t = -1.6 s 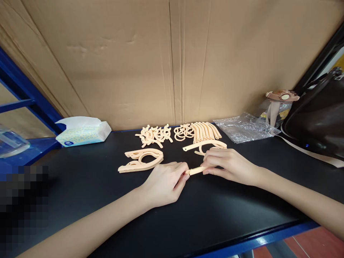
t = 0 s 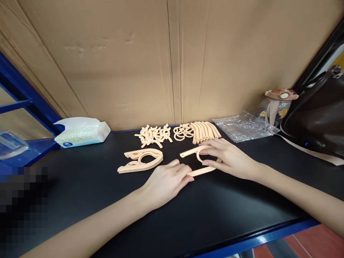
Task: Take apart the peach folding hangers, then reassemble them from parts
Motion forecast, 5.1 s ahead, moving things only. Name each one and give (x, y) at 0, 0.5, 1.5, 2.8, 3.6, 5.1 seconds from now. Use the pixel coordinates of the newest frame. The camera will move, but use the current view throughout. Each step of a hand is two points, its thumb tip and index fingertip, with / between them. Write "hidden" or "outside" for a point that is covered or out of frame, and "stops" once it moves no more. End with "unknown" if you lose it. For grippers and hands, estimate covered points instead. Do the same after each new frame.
peach folding hanger body: (206, 160) (208, 155) (211, 156) (209, 157) (207, 157) (203, 169)
small peach hanger clip: hidden (163, 161) (188, 150) (198, 161) (200, 169) (189, 167)
left hand: (191, 177)/(187, 178) (184, 181)/(188, 182) (181, 174)/(189, 176) (188, 181)/(196, 180) (185, 182)/(195, 183) (185, 169)/(184, 171)
right hand: (205, 162)/(200, 158) (206, 153)/(202, 148) (208, 148)/(205, 141) (208, 150)/(202, 145) (209, 149)/(205, 151) (210, 161)/(201, 166)

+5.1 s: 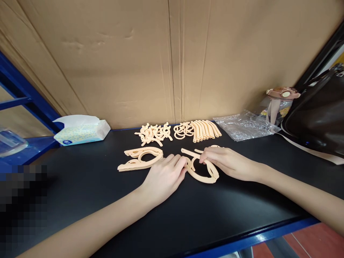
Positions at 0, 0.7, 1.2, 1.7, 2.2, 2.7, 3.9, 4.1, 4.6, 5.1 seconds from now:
peach folding hanger body: (203, 168) (182, 175) (180, 174) (179, 174) (182, 175) (182, 174) (184, 175) (183, 172) (182, 168) (182, 166)
small peach hanger clip: (209, 149) (209, 149) (209, 149) (210, 151) (208, 161) (205, 165) (211, 156) (210, 155) (210, 160) (209, 160)
left hand: (185, 167)/(184, 169) (178, 165)/(183, 168) (170, 165)/(176, 167) (173, 162)/(179, 168) (193, 183)/(193, 180) (190, 185)/(189, 188) (197, 192)/(190, 188) (195, 184)/(189, 187) (191, 174)/(189, 176) (191, 174)/(188, 179)
right hand: (211, 159)/(202, 165) (204, 173)/(196, 170) (204, 177)/(202, 173) (217, 149)/(215, 146) (216, 156)/(213, 164) (214, 174)/(210, 175) (210, 159)/(216, 161) (208, 158)/(211, 164) (205, 164)/(212, 171) (205, 162)/(209, 169)

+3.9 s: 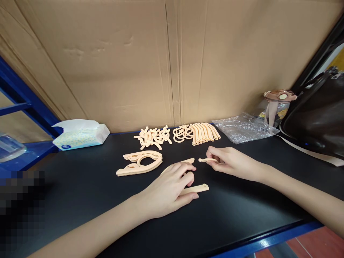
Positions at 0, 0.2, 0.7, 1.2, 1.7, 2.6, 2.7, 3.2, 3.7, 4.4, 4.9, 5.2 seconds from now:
peach folding hanger body: (183, 179) (182, 177) (182, 172) (181, 170) (182, 171) (183, 173) (182, 173) (183, 174) (183, 173) (184, 176) stops
small peach hanger clip: (210, 160) (209, 159) (209, 164) (208, 164) (210, 166) (211, 170) (210, 170) (210, 171) (210, 171) (212, 176) stops
left hand: (197, 196)/(189, 193) (194, 188)/(188, 192) (190, 178)/(188, 180) (191, 178)/(187, 183) (192, 180)/(191, 182) (193, 183)/(196, 181) (192, 183)/(195, 181) (192, 184)/(197, 182) (193, 184)/(196, 182) (193, 186)/(194, 188) stops
right hand: (209, 162)/(215, 165) (207, 162)/(210, 167) (205, 168)/(212, 175) (204, 166)/(208, 173) (204, 171)/(213, 177) (205, 173)/(213, 177) (205, 174)/(212, 177) (204, 175)/(213, 178) (205, 174)/(214, 178) (207, 177)/(213, 176) (207, 177)/(214, 177) (203, 184)/(215, 177)

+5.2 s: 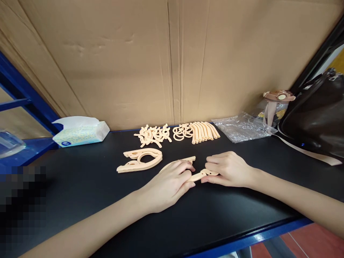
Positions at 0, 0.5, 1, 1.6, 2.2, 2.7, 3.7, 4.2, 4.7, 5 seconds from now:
small peach hanger clip: (210, 173) (211, 173) (211, 173) (212, 175) (211, 164) (206, 154) (204, 162) (204, 163) (201, 166) (201, 169)
left hand: (193, 184)/(195, 184) (193, 183)/(193, 184) (193, 183)/(195, 184) (193, 184)/(193, 186) (192, 178)/(190, 170) (192, 177)/(189, 161) (195, 183)/(188, 164) (195, 183)/(189, 161) stops
right hand: (202, 180)/(214, 175) (203, 179)/(215, 176) (203, 178)/(215, 176) (203, 179)/(216, 177) (211, 169)/(215, 172) (211, 161)/(210, 166) (206, 168)/(212, 169) (206, 169)/(205, 166) (206, 176)/(202, 172) (206, 185)/(200, 174)

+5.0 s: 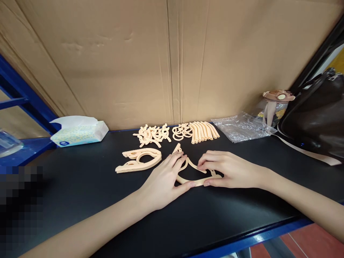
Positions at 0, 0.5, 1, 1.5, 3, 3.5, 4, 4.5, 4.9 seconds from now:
peach folding hanger body: (186, 173) (187, 173) (187, 173) (187, 173) (188, 171) (188, 171) (193, 174) (202, 179) (207, 182)
small peach hanger clip: hidden hidden hidden hidden hidden (185, 158) (188, 163) (192, 172) (194, 179)
small peach hanger clip: (201, 169) (201, 174) (199, 176) (199, 176) (204, 174) (200, 170) (201, 171) (202, 166) (201, 169)
left hand: (194, 183)/(189, 159) (195, 184)/(189, 158) (195, 184)/(190, 159) (196, 186)/(192, 164) (196, 186)/(191, 158) (195, 184)/(188, 155) (176, 168)/(191, 161) (183, 176)/(194, 162) (194, 188)/(197, 161)
right hand: (206, 185)/(200, 174) (206, 185)/(200, 179) (208, 184)/(197, 180) (208, 183)/(197, 180) (208, 181)/(197, 175) (206, 172)/(197, 168) (208, 167)/(195, 166) (206, 161)/(198, 159) (206, 163)/(197, 162)

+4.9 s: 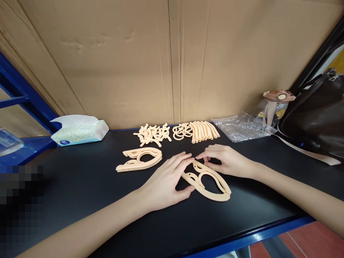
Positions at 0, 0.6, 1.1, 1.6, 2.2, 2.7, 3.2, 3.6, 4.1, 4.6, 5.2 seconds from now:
peach folding hanger body: (207, 181) (204, 178) (196, 160) (195, 161) (193, 163) (193, 165) (193, 166) (177, 139) (144, 145) (142, 151) (142, 153)
small peach hanger clip: (195, 178) (193, 182) (188, 167) (187, 169) (185, 171) (185, 172) (184, 173) (168, 146) (135, 151) (134, 157) (134, 159)
small peach hanger clip: (202, 168) (194, 171) (185, 155) (184, 157) hidden hidden hidden hidden (136, 142) (134, 149) (134, 151)
left hand: (194, 187)/(197, 161) (195, 194)/(199, 164) (190, 175)/(189, 151) (193, 179)/(191, 150) (192, 182)/(192, 152) (193, 184)/(195, 152) (192, 182)/(195, 154) (179, 150)/(177, 129) (142, 152)/(140, 128) (142, 157)/(145, 140) (143, 162)/(144, 139)
right hand: (206, 163)/(197, 161) (205, 170)/(201, 170) (207, 153)/(212, 160) (205, 157)/(212, 161) (204, 160)/(210, 164) (205, 165)/(206, 166) (206, 168)/(205, 169) (207, 147)/(203, 161) (205, 159)/(203, 166) (205, 161)/(202, 167) (205, 164)/(202, 169)

